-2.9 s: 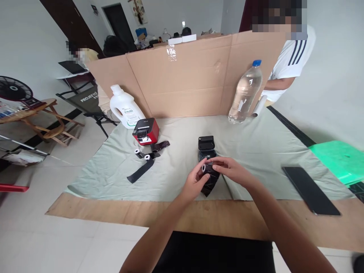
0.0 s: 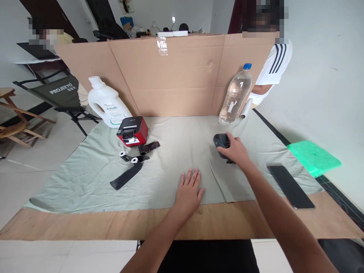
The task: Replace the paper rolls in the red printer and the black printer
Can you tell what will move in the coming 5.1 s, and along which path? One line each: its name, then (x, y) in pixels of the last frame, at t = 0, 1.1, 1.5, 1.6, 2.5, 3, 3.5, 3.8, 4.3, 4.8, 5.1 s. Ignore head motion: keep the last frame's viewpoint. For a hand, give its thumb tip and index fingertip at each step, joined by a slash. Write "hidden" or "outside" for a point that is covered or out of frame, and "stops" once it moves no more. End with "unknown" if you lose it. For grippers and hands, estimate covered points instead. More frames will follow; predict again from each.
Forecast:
black portable printer: (223, 144) (238, 140) stops
red printer with black lid: (133, 132) (131, 130) (135, 122) (149, 123) (192, 154) (192, 155) (191, 155) (191, 157) (191, 155) (190, 152) (190, 152)
black paper roll with creased tail: hidden hidden hidden hidden hidden hidden hidden hidden (192, 165) (191, 161) (186, 153)
left hand: (203, 188)/(201, 174) (123, 128)/(126, 127) (123, 122)/(130, 119) (134, 123)/(141, 122) (176, 154)/(180, 147) (176, 158)/(179, 149) (175, 156)/(180, 156) (179, 160)/(184, 156) (183, 165)/(190, 160) (182, 166)/(189, 161) (170, 160)/(178, 153)
right hand: (218, 147)/(226, 134) (135, 139)/(137, 124) (143, 133)/(151, 111) (152, 136)/(162, 113) (194, 168)/(206, 146) (194, 169)/(206, 147) (197, 168)/(208, 145) (197, 169)/(207, 145) (204, 147)/(203, 128) (192, 151)/(191, 153) (192, 150)/(191, 149)

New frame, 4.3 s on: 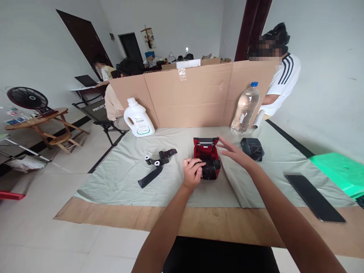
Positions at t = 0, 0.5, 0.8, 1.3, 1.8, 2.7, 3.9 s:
black paper roll with creased tail: (208, 168) (207, 165) (203, 157) (144, 150) (127, 169) stops
black paper roll with creased tail: (167, 154) (167, 154) (167, 154) (167, 154) (167, 154) (159, 145) (206, 156)
left hand: (200, 167)/(206, 164) (199, 167)/(205, 164) (189, 162)/(195, 157) (180, 156)/(184, 153) (182, 157)/(186, 154) unknown
right hand: (219, 152)/(217, 136) (207, 157)/(206, 159) (207, 156)/(206, 155) (148, 151)/(148, 146) (128, 171)/(131, 163) (161, 145)/(159, 143) (214, 155)/(207, 152)

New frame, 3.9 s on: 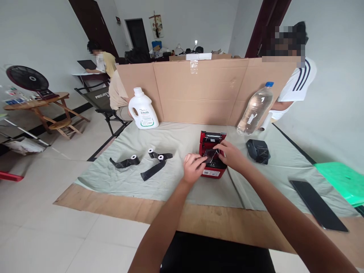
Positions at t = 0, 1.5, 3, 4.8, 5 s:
red printer with black lid: (212, 157) (212, 157) (213, 157) (146, 134) (146, 134)
left hand: (204, 161)/(208, 159) (213, 156)/(215, 157) (207, 158)/(210, 154) (130, 139)/(122, 129) (157, 159)/(157, 150)
right hand: (221, 154)/(214, 150) (228, 137)/(226, 136) (224, 156)/(222, 149) (211, 141)/(217, 132) (255, 152)/(278, 147)

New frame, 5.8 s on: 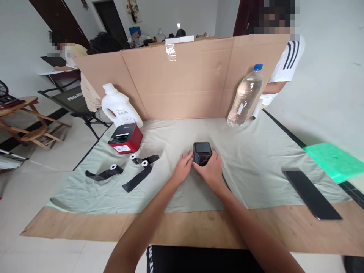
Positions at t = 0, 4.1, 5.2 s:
black paper roll with long smooth tail: (145, 165) (153, 163) (201, 159)
left hand: (191, 159)/(195, 150) (154, 165)/(153, 161) (202, 166)/(195, 156)

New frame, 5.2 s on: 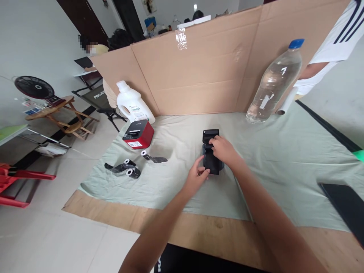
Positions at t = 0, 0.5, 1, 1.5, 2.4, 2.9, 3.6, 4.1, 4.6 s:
black portable printer: (210, 150) (211, 151) (211, 155) (212, 155) (279, 145) (281, 149) stops
red printer with black lid: (138, 134) (138, 134) (138, 134) (138, 134) (138, 134) (138, 134) (137, 133) (199, 139) (223, 156)
black paper roll with long smooth tail: (212, 159) (212, 162) (213, 166) (214, 167) hidden hidden hidden hidden hidden
left hand: (212, 169)/(205, 156) (212, 175)/(210, 160) (211, 180)/(212, 163) (212, 179)/(212, 164) (218, 190)/(222, 177) (151, 151)/(154, 145) (127, 130)/(130, 133) (181, 138)/(187, 144) (207, 156)/(210, 153)
right hand: (214, 147)/(209, 146) (217, 136)/(213, 132) (218, 151)/(216, 150) (212, 151)/(213, 145) (268, 144)/(284, 130) (229, 139)/(231, 125) unknown

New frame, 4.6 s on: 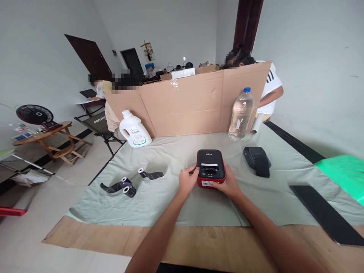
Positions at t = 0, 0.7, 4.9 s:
left hand: (197, 168)/(200, 165) (200, 163)/(205, 159) (134, 158)/(126, 159)

